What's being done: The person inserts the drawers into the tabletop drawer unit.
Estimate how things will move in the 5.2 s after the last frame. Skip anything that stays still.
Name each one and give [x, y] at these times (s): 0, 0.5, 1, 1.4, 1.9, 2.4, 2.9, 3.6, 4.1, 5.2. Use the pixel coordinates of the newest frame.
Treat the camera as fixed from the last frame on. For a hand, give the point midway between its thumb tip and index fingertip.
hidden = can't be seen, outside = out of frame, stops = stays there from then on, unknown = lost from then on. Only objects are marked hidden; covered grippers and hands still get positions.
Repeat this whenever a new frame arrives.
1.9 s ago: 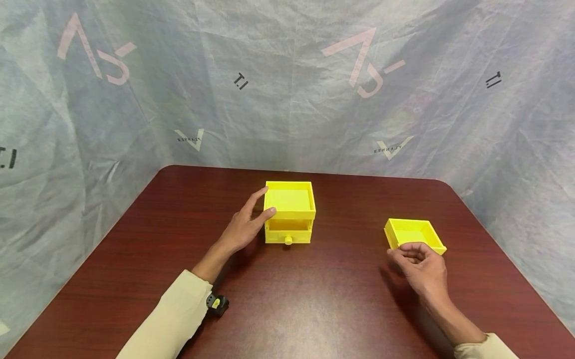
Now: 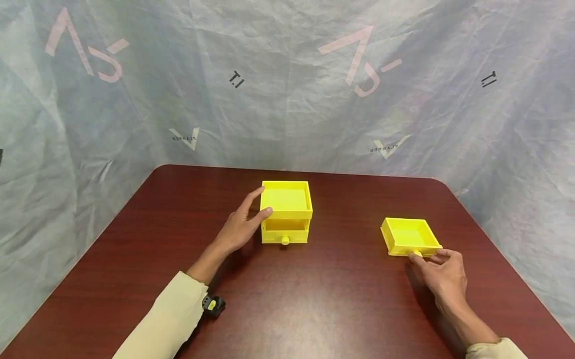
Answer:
yellow plastic drawer with knob: [411, 236] [411, 236] [410, 237] [412, 238] [415, 239] [415, 238] [414, 238] [413, 237] [411, 237] [398, 233]
right hand: [428, 253] [419, 257] [417, 256] [418, 255] [421, 255] [420, 254] [417, 253] [415, 253] [412, 254] [402, 250]

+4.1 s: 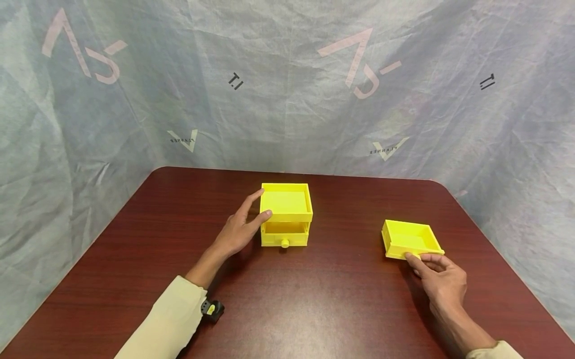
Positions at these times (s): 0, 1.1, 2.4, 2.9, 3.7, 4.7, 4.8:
yellow plastic drawer with knob: [411, 239] [399, 235] [384, 231] [378, 233] [366, 236] [353, 240] [352, 241]
right hand: [413, 256] [402, 252] [386, 251] [380, 253] [370, 256] [358, 261] [356, 261]

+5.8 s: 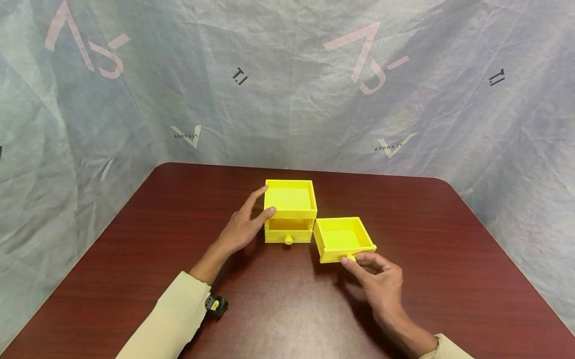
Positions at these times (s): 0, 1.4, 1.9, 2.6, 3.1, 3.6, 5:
yellow plastic drawer with knob: [343, 239] [338, 238] [332, 238] [327, 238] [324, 238] [320, 238] [305, 240]
right hand: [349, 260] [344, 260] [337, 260] [333, 261] [327, 261] [322, 262] [306, 264]

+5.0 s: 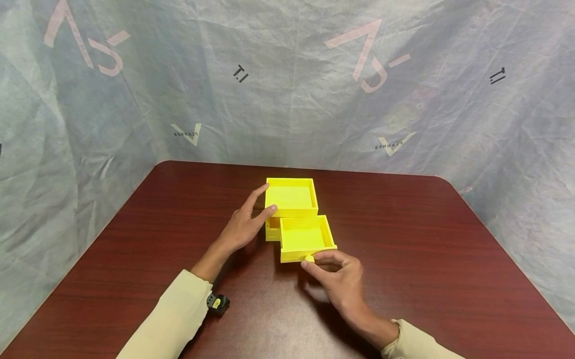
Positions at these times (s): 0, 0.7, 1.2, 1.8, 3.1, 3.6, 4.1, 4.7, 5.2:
yellow plastic drawer with knob: [306, 238] [301, 238] [297, 238] [293, 237] [292, 235] stops
right hand: [307, 262] [300, 262] [296, 263] [291, 262] [291, 259] stops

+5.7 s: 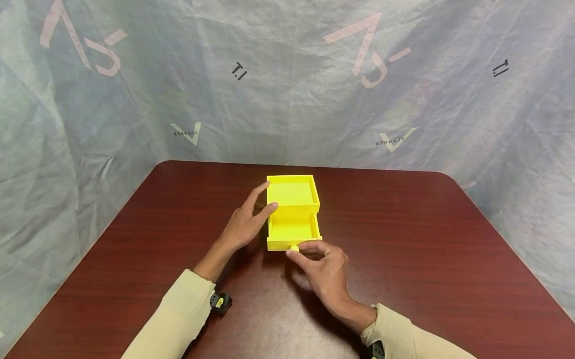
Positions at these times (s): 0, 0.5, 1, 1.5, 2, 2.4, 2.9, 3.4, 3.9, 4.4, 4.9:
right hand: [292, 251] [293, 247] [292, 245] [292, 242] [292, 237] [291, 235] [291, 232] [291, 229] stops

